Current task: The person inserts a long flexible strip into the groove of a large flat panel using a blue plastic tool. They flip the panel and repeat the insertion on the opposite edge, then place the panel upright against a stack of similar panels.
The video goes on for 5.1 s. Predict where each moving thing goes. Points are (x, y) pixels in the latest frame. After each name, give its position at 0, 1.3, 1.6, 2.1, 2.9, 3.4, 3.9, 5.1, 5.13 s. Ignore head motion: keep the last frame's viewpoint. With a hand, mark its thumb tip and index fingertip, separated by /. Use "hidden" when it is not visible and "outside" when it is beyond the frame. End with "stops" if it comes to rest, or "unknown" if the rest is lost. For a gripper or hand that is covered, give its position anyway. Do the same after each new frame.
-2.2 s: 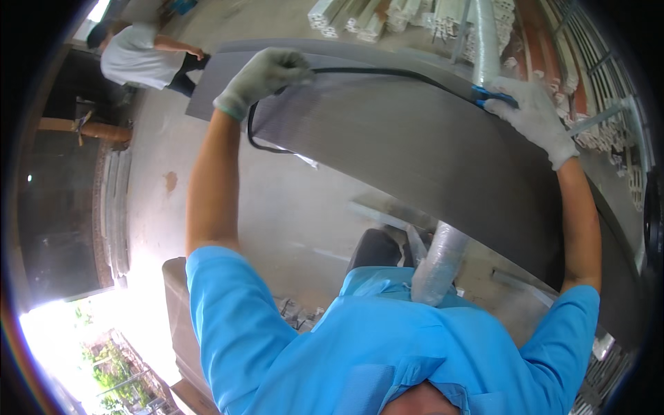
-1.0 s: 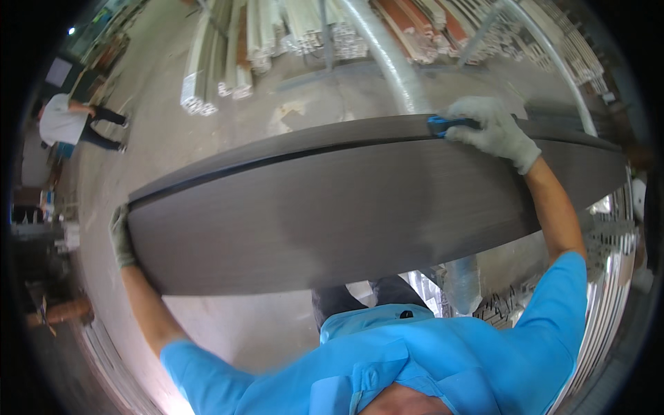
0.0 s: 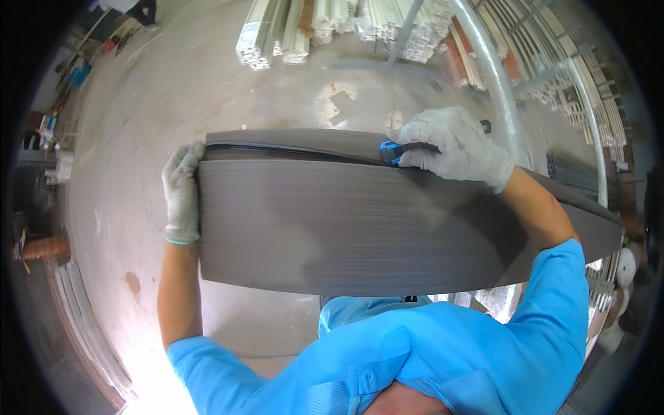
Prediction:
blue utility knife: (410, 150) (232, 135) (214, 144) (410, 147) (540, 255) (535, 249) (570, 248) (572, 241) (573, 241)
long black rubber strip: (322, 155) (269, 154) (214, 167) (338, 154) (507, 181) (556, 195) (559, 194) (569, 197) (569, 198)
left hand: (199, 142)/(206, 149) (204, 153)/(221, 155) (203, 155)/(217, 153) (185, 159)/(204, 166) (427, 159)/(430, 162) (534, 179)/(533, 178) (545, 183)/(541, 179) (562, 191)/(556, 185) (563, 193)/(557, 186)
right hand: (404, 164)/(402, 142) (228, 145)/(231, 129) (208, 152)/(217, 138) (413, 158)/(408, 146) (529, 249)/(545, 248) (527, 246)/(541, 247) (569, 242)/(571, 251) (569, 235)/(574, 242) (571, 236)/(574, 243)

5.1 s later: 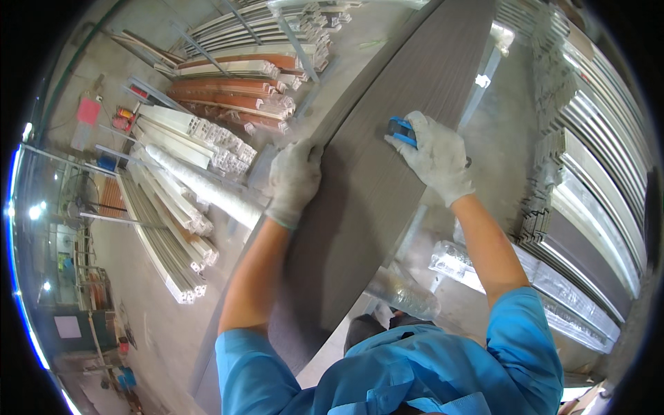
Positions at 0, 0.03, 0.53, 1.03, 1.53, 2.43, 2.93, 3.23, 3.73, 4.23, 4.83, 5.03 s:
blue utility knife: (406, 132) (406, 132) (408, 130) (395, 66) (369, 74) (312, 162) (321, 67) (318, 57) (327, 64) (367, 79) (339, 119) (339, 119)
long black rubber strip: (337, 128) (337, 128) (342, 123) (366, 90) (356, 125) (307, 188) (347, 130) (350, 134) (350, 128) (352, 124) (342, 141) (332, 151)
left hand: (319, 148)/(313, 153) (321, 147)/(315, 152) (331, 139)/(328, 138) (345, 116)/(340, 114) (436, 200)/(412, 150) (434, 171)/(421, 141) (334, 146)/(324, 147) (328, 157)/(325, 154) (322, 154)/(328, 147) (326, 154)/(328, 150) (327, 159)/(327, 154) (311, 185)/(308, 176)
right hand: (392, 139)/(410, 127) (392, 139)/(411, 127) (390, 141)/(411, 125) (394, 68)/(394, 60) (371, 82)/(365, 71) (323, 159)/(310, 150) (319, 67)/(320, 67) (321, 56)/(318, 59) (327, 69)/(320, 65) (372, 83)/(367, 72) (346, 121)/(337, 112) (348, 123)/(340, 112)

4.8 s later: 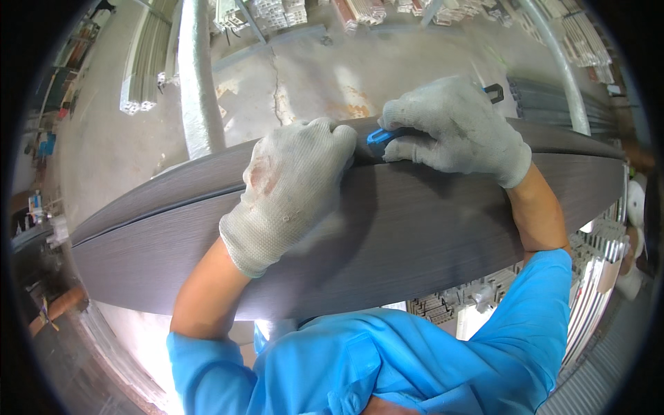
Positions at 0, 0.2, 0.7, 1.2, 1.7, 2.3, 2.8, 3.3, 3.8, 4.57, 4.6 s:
blue utility knife: (392, 136) (392, 137) (377, 135) (300, 143) (298, 144) (300, 145) (261, 153) (250, 157) (354, 138) (250, 151) (284, 141)
long black rubber strip: (363, 163) (340, 165) (304, 172) (272, 178) (250, 184) (248, 184) (233, 185) (230, 187) (249, 183) (460, 151) (473, 153)
left hand: (326, 161)/(333, 155) (278, 174)/(286, 161) (234, 184)/(244, 170) (240, 176)/(245, 175) (207, 189)/(208, 180) (205, 188)/(212, 179) (207, 186)/(210, 180) (204, 185)/(211, 178) (149, 289)/(117, 256) (187, 297)/(145, 277) (187, 298)/(144, 277)
right hand: (394, 149)/(401, 127) (393, 154)/(402, 130) (371, 155)/(382, 130) (298, 161)/(294, 135) (296, 165)/(305, 135) (294, 163)/(304, 134) (269, 166)/(279, 143) (258, 175)/(262, 150) (351, 154)/(362, 134) (251, 176)/(261, 151) (283, 168)/(293, 142)

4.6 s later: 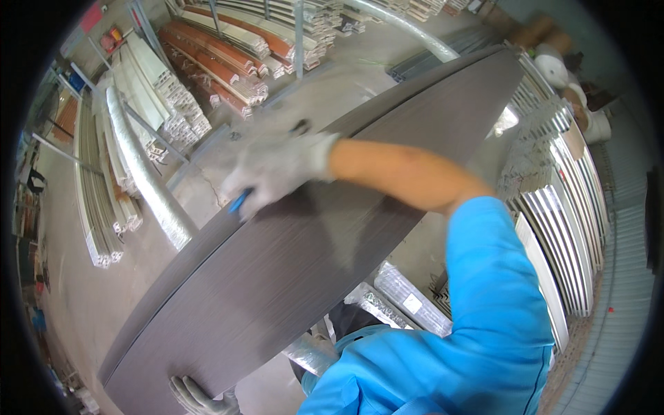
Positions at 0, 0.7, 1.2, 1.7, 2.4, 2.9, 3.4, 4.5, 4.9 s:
blue utility knife: (241, 200) (434, 123) (421, 119) (452, 113) (457, 109) (463, 99) (357, 208) (254, 414) outside
long black rubber strip: (358, 132) (350, 138) (384, 102) (377, 106) (227, 212) (257, 191) (152, 306) (152, 328) (151, 356)
left hand: (229, 381)/(182, 377) (325, 151)/(327, 146) (381, 105)/(380, 104) (367, 108)/(367, 108) (400, 89)/(393, 89) (221, 226)/(227, 218) (123, 343)/(127, 334) (153, 391)/(156, 384) (153, 408)/(156, 394)
right hand: (248, 217)/(247, 199) (419, 129)/(435, 117) (408, 126)/(426, 116) (440, 113)/(458, 111) (447, 107)/(458, 100) (455, 98)/(466, 91) (341, 213)/(366, 193) outside outside

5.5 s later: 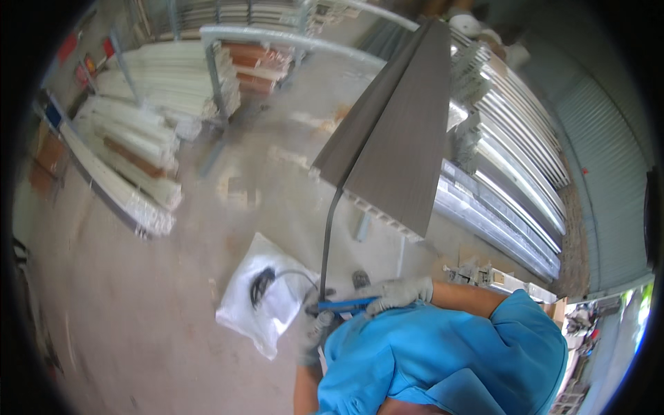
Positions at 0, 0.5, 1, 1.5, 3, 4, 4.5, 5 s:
blue utility knife: (345, 305) (368, 255) (345, 250) (413, 256) (566, 109) (497, 125) (480, 92) (463, 64)
long black rubber strip: (368, 137) (342, 177) (340, 177) (305, 72) stops
black rubber strip offcut: hidden hidden hidden (335, 299) (528, 96) hidden hidden (438, 98)
left hand: (336, 308)/(333, 291) (316, 301)/(321, 298) (317, 299)/(326, 303) (341, 317)/(341, 314) (504, 95)/(489, 90) (397, 100)/(386, 100) (424, 115)/(413, 112) (466, 70)/(463, 73)
right hand: (366, 316)/(345, 301) (372, 274)/(372, 259) (356, 261)/(356, 248) (415, 262)/(418, 267) (558, 101)/(557, 100) (499, 119)/(495, 122) (481, 89)/(477, 91) (464, 67)/(460, 64)

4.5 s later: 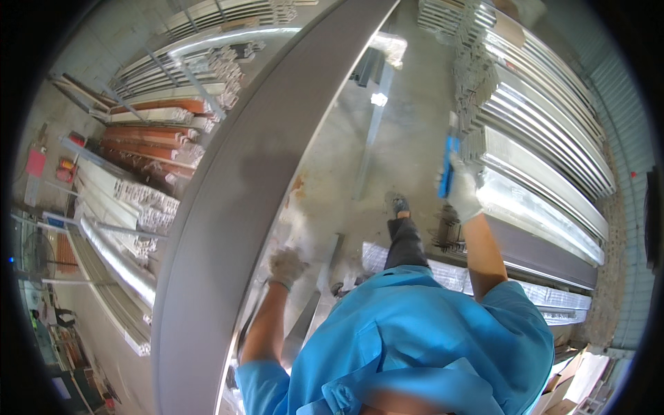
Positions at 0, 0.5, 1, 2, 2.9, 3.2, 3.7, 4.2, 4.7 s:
blue utility knife: (448, 161) (412, 86) (375, 51) (236, 123) (250, 81) (220, 143) (279, 61) (324, 16) (308, 30)
long black rubber strip: (213, 166) (213, 166) (213, 166) (251, 115) (269, 87) (244, 133) (291, 59) (317, 30) (319, 30)
left hand: (311, 260)/(300, 251) (415, 106)/(411, 112) (375, 75)/(358, 65) (350, 75)/(318, 86) (356, 100)/(302, 86) (354, 101)/(301, 90) (381, 50)/(341, 34) (383, 53)/(337, 37) (387, 42)/(354, 32)
right hand: (452, 153)/(443, 157) (412, 95)/(403, 89) (376, 50)/(370, 48) (241, 121)/(229, 124) (257, 81)/(245, 83) (226, 142)/(211, 144) (286, 60)/(274, 63) (329, 16)/(322, 17) (314, 30)/(306, 30)

